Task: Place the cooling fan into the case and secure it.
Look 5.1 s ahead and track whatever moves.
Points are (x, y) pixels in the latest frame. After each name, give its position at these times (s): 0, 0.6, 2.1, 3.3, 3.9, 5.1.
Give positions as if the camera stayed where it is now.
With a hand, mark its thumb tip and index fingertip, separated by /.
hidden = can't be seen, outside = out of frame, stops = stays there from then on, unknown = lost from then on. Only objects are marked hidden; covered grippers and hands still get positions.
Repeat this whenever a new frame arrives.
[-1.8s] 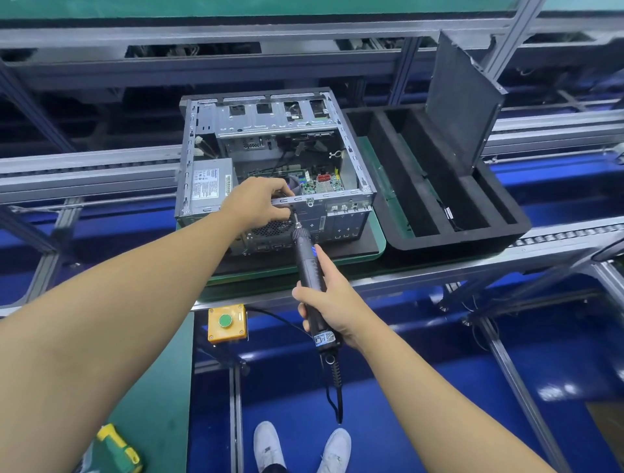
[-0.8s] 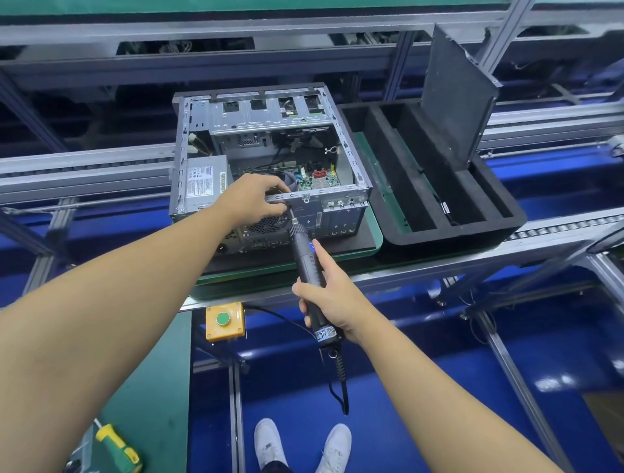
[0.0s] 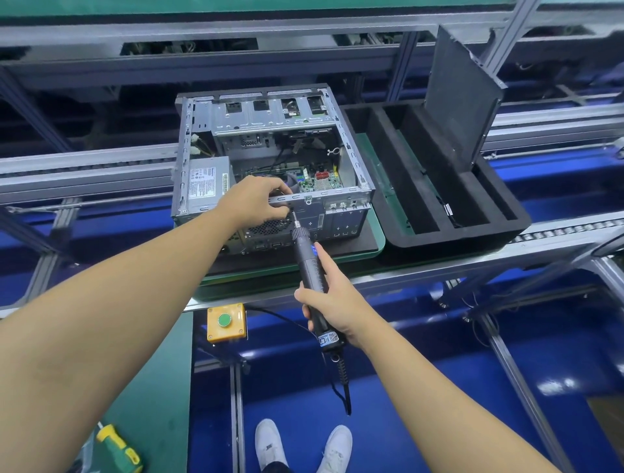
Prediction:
black corded electric screwdriver: (313, 284) (313, 286) (303, 220) (333, 238) (342, 238) (342, 278)
left hand: (286, 209)/(288, 196) (290, 210)/(287, 195) (288, 206)/(292, 191) (282, 197)/(287, 180) (316, 217)/(319, 213) (290, 190)/(298, 186)
right hand: (294, 295)/(311, 242) (296, 297)/(311, 243) (293, 210)/(304, 207) (312, 220)/(321, 218) (316, 218)/(328, 216) (323, 289)/(314, 219)

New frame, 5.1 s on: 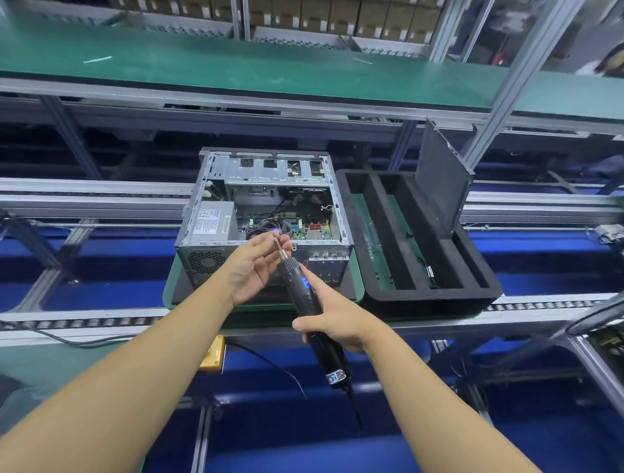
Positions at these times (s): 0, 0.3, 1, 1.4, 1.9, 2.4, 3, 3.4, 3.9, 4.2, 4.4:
black corded electric screwdriver: (311, 318) (313, 315) (309, 294) (328, 267) (335, 272) (321, 284) (318, 299) (317, 292) (310, 290) (309, 295) (304, 301)
left hand: (276, 237)/(285, 234) (276, 238)/(285, 236) (290, 219)/(305, 226) (284, 188)/(295, 204) (277, 245)/(273, 236) (283, 238)/(271, 247) (277, 250)/(276, 243) (278, 251)/(277, 242) stops
right hand: (292, 325)/(294, 264) (295, 324)/(296, 263) (290, 297)/(295, 276) (311, 278)/(322, 230) (317, 286)/(332, 235) (303, 302)/(318, 245) (300, 315)/(313, 259) (300, 310)/(312, 254) (291, 306)/(306, 251) (288, 312)/(306, 258) (283, 315)/(302, 261)

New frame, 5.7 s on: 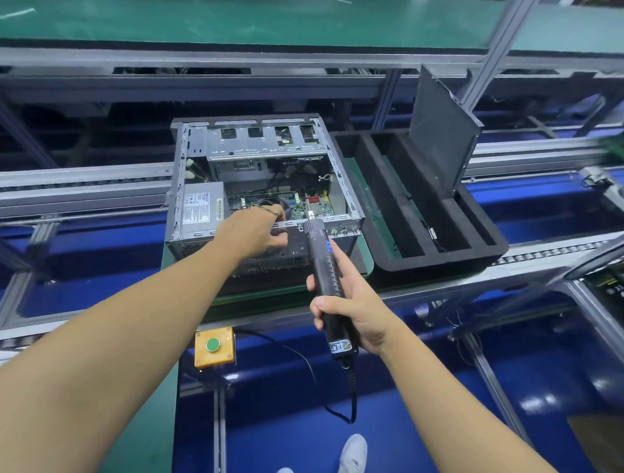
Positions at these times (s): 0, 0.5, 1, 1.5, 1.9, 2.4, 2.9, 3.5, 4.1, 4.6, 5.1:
black corded electric screwdriver: (329, 286) (324, 294) (325, 296) (324, 297) (321, 299) (318, 308) (312, 321) (309, 314) stops
right hand: (308, 304)/(318, 238) (304, 312)/(316, 249) (307, 315)/(320, 252) (304, 317)/(317, 253) (302, 318)/(315, 253) (301, 329)/(311, 264) (297, 343)/(307, 278) (296, 336)/(304, 275) (292, 330)/(306, 267) (290, 324)/(307, 262) (286, 325)/(304, 263)

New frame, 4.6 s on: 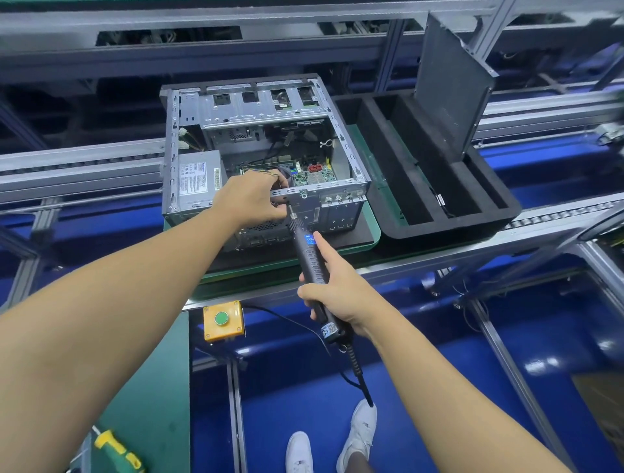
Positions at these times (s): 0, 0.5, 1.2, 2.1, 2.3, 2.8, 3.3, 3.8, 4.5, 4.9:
left hand: (283, 205)/(282, 193) (283, 204)/(283, 190) (284, 203)/(285, 188) (282, 201)/(289, 187) (281, 202)/(288, 188) (282, 203)/(286, 191) (283, 203)/(287, 191) (284, 206)/(289, 190) (273, 187)/(281, 197) (282, 187)/(278, 197)

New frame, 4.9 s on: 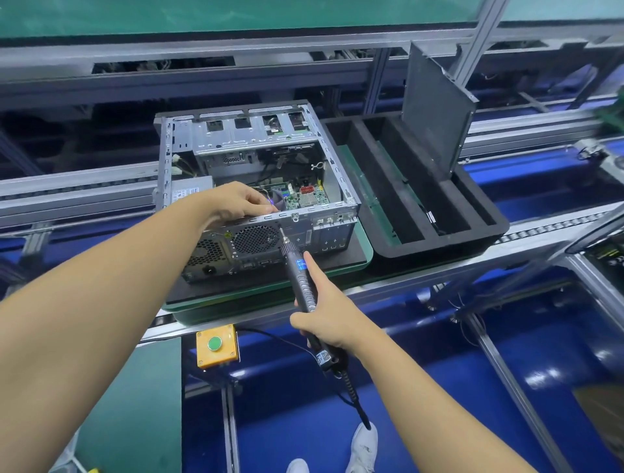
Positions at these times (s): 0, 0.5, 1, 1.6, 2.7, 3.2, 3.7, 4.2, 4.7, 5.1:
left hand: (274, 211)/(270, 221) (272, 224)/(275, 223) (269, 230)/(271, 224) (269, 229)/(271, 223) (269, 228)/(276, 215) (268, 227)/(276, 212) (257, 215)/(265, 223) (272, 215)/(278, 216) stops
right hand: (293, 318)/(303, 248) (285, 321)/(301, 248) (290, 318)/(300, 250) (286, 318)/(300, 251) (286, 318)/(300, 251) (286, 316)/(299, 249) (286, 317)/(299, 249) (281, 304)/(286, 287) (290, 321)/(285, 283) (286, 319)/(284, 278)

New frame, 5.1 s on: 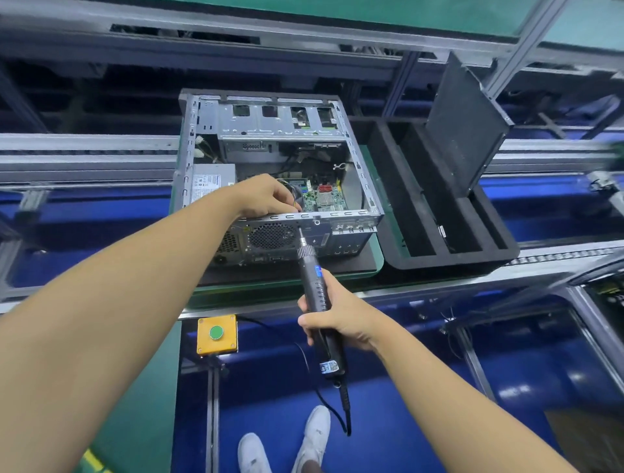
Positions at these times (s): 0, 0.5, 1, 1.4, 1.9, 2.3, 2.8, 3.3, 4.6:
right hand: (298, 322)/(298, 280) (297, 322)/(298, 281) (299, 328)/(311, 256) (292, 327)/(311, 256) (297, 323)/(315, 254) (296, 325)/(313, 256) (299, 331)/(313, 260) (305, 325)/(317, 255) (297, 318)/(319, 242)

